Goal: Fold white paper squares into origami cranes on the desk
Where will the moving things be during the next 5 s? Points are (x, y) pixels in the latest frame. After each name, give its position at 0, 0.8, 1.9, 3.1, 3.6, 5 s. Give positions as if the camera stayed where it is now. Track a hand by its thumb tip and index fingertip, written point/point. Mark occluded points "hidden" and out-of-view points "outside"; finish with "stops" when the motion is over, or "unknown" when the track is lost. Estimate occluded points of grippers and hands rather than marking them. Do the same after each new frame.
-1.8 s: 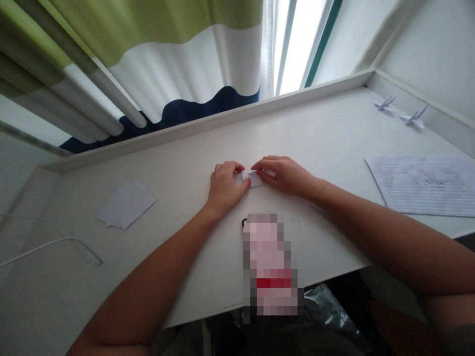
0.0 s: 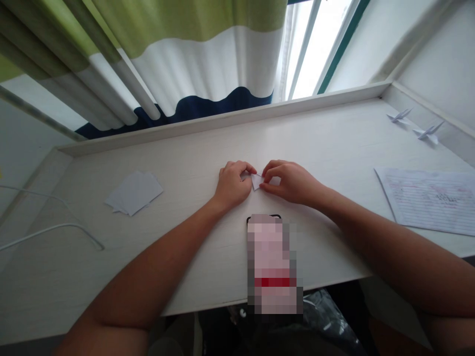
partly folded white origami paper: (256, 181) (264, 179) (264, 172) (262, 169) (261, 171) (265, 169)
left hand: (245, 179)/(255, 177) (259, 182)/(260, 181) (270, 185)/(265, 186) (265, 182)/(265, 180) (264, 181)/(264, 179) (258, 175)/(263, 172)
right hand: (262, 185)/(265, 189) (270, 182)/(270, 185) (267, 166)/(268, 169) (267, 166)/(265, 160) (272, 172)/(264, 176) (269, 176)/(263, 176)

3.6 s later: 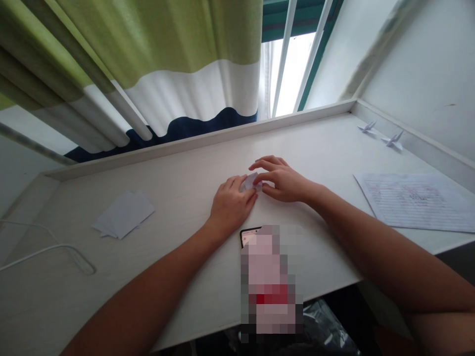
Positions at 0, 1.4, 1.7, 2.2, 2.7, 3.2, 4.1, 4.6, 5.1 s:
right hand: (262, 184)/(254, 188) (259, 188)/(254, 189) (260, 187)/(255, 188) (260, 186)/(260, 187) (263, 184)/(261, 185) (264, 181)/(262, 184) (267, 178)/(265, 178) stops

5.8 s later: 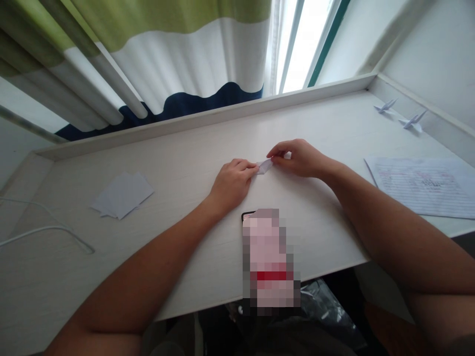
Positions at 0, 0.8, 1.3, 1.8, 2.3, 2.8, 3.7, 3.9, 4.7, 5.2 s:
left hand: (250, 175)/(260, 171) (250, 174)/(260, 168) (252, 175)/(261, 172) (252, 175)/(266, 169) (251, 176)/(263, 171) (257, 179)/(265, 172) (258, 181)/(271, 171) (257, 180)/(272, 170) (261, 188)/(270, 175) (261, 182)/(268, 177)
right hand: (274, 160)/(267, 163) (273, 162)/(270, 165) (271, 163)/(271, 166) (265, 168)/(260, 164) (268, 161)/(264, 164) (269, 164)/(266, 167) (273, 160)/(269, 163) (273, 163)/(267, 165) (273, 163)/(268, 166) (272, 167)/(268, 170)

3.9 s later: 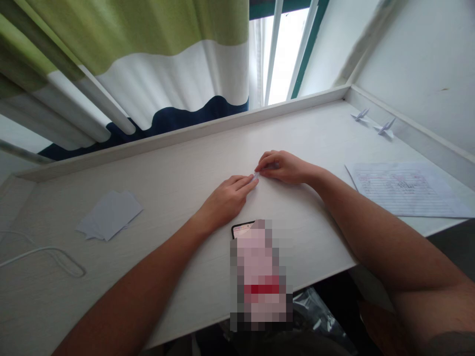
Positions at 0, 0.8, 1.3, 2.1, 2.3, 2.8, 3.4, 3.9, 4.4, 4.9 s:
partly folded white origami paper: (255, 178) (254, 181) (253, 182) (245, 185) (245, 186) (244, 184) (244, 186) (246, 186) (248, 186) (244, 187)
left hand: (246, 192)/(259, 181) (250, 199)/(258, 186) (249, 194)/(256, 188) (243, 190)/(250, 184) (244, 191)/(249, 187) (244, 186)/(247, 182) (241, 188)/(249, 177) (244, 188)/(248, 183) (242, 186)/(247, 186) (249, 191)/(244, 188)
right hand: (260, 174)/(255, 176) (260, 174)/(255, 177) (259, 178)/(256, 181) (254, 181)/(251, 184) (253, 182)/(253, 185) (252, 181)/(253, 184) (256, 185)/(256, 188) (252, 186)/(257, 188) (257, 175)/(249, 174) (248, 183)/(246, 182)

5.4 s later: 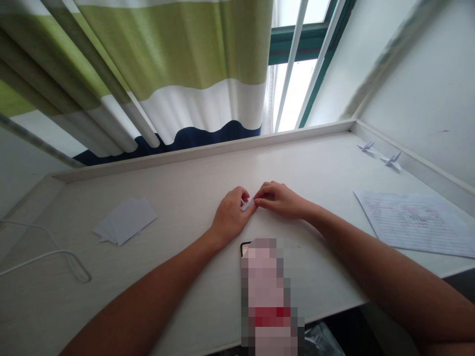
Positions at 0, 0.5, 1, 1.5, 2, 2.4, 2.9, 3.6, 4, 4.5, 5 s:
partly folded white origami paper: (247, 204) (244, 201) (252, 198) (251, 201) (258, 207) (256, 204) (249, 196) (249, 198) (249, 199) (250, 199) (254, 210)
left hand: (255, 204)/(248, 202) (251, 190)/(235, 190) (253, 188)/(253, 201) (263, 199)/(253, 203) (270, 206)/(265, 208) (269, 202)/(264, 203) (260, 194)/(256, 205) (262, 197)/(260, 205) stops
right hand: (255, 202)/(254, 205) (248, 205)/(244, 201) (250, 199)/(256, 198) (253, 196)/(256, 195) (248, 198)/(254, 199) (252, 191)/(253, 196) (253, 192)/(257, 187) (255, 195)/(253, 193) (254, 196)/(257, 195) stops

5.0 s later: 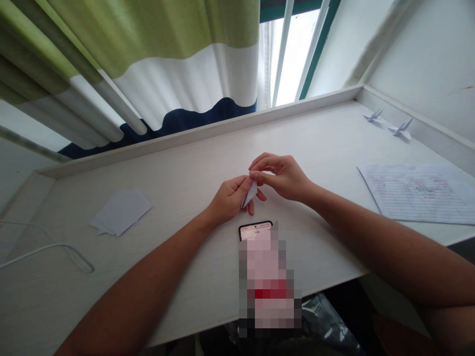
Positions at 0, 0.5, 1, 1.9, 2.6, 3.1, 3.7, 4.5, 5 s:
left hand: (257, 176)/(261, 188) (254, 174)/(259, 187) (256, 175)/(259, 187) (252, 174)/(259, 187) (258, 177)/(263, 185) (264, 187)/(263, 191) (266, 190)/(264, 196) (266, 190)/(264, 193) (264, 182)/(261, 191)
right hand: (250, 176)/(253, 179) (248, 176)/(252, 181) (249, 177)/(252, 182) (249, 179)/(251, 181) (252, 177)/(250, 179) (253, 181)/(254, 183) (255, 188)/(255, 188) (254, 179)/(255, 181) (253, 177)/(255, 179)

